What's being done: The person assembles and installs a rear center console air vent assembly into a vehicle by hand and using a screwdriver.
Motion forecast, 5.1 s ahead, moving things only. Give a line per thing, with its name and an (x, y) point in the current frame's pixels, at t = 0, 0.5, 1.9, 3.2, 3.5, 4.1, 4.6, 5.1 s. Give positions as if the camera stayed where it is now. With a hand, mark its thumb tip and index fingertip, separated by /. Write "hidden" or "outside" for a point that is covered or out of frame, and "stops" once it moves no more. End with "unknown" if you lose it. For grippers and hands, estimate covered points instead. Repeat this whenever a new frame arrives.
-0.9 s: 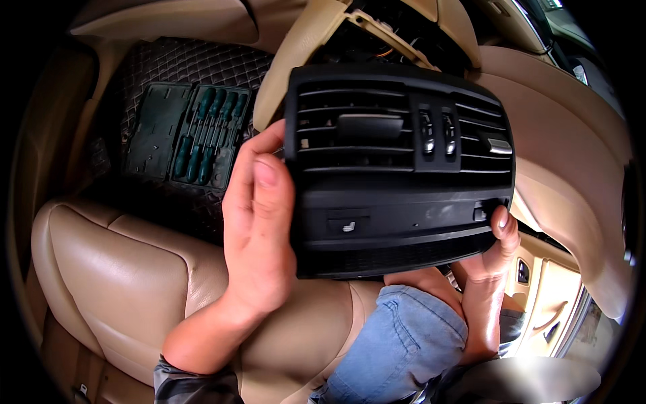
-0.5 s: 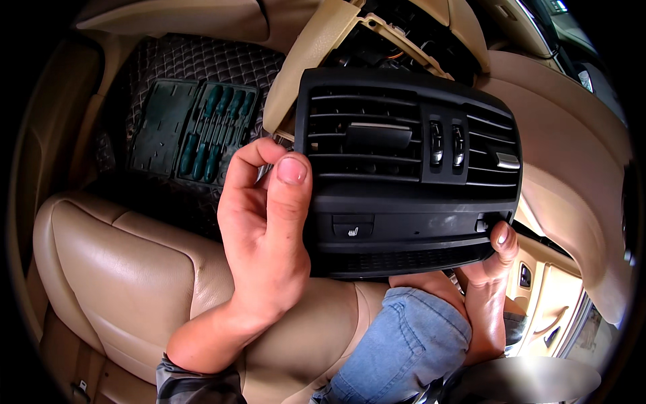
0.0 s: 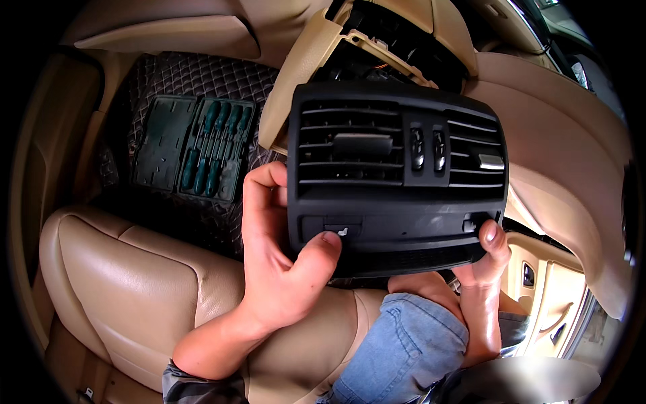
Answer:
black air vent assembly: (399, 180) (395, 182) (390, 179) (387, 182) (385, 181) (382, 178) (385, 178) (379, 181)
left hand: (328, 233)/(299, 172) (335, 240)/(292, 170) (263, 196)/(258, 158) (274, 200)/(264, 168) (285, 187)/(266, 167) (268, 189)/(255, 158) (285, 193)/(258, 166) (295, 193)/(262, 165)
right hand: (493, 228)/(458, 182) (484, 240)/(458, 187) (457, 259)/(448, 200) (440, 255)/(432, 194) (439, 255)/(434, 200) (435, 277)/(433, 204) (445, 249)/(432, 202) (432, 257)/(427, 199)

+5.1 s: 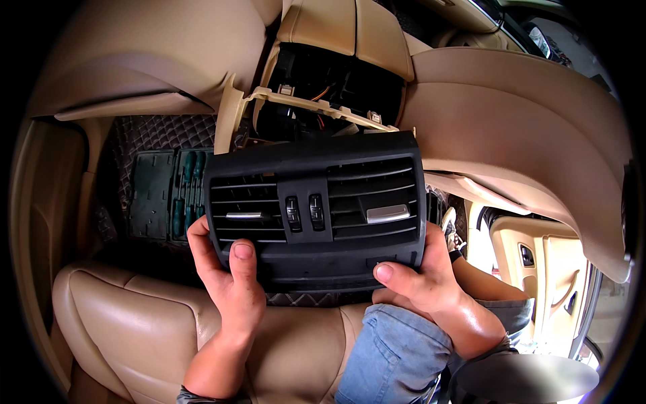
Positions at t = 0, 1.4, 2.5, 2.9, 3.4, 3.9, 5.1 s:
black air vent assembly: (315, 214) (318, 242) (310, 208) (313, 210) (308, 221) (309, 234) (327, 171)
beige plastic console trim frame: (315, 118) (315, 118) (315, 118) (315, 118) (314, 151) (319, 176) (317, 147)
left hand: (244, 239)/(224, 217) (247, 232)/(235, 214) (223, 233)/(216, 206) (225, 234)/(222, 207) (221, 238)/(219, 218) (214, 232)/(214, 220) (272, 223)/(233, 168)
right hand: (376, 272)/(371, 218) (370, 318)/(355, 270) (385, 160)/(397, 167) (409, 151)/(404, 151) (404, 173)/(377, 184) (416, 240)/(383, 189) (408, 152)/(398, 135)

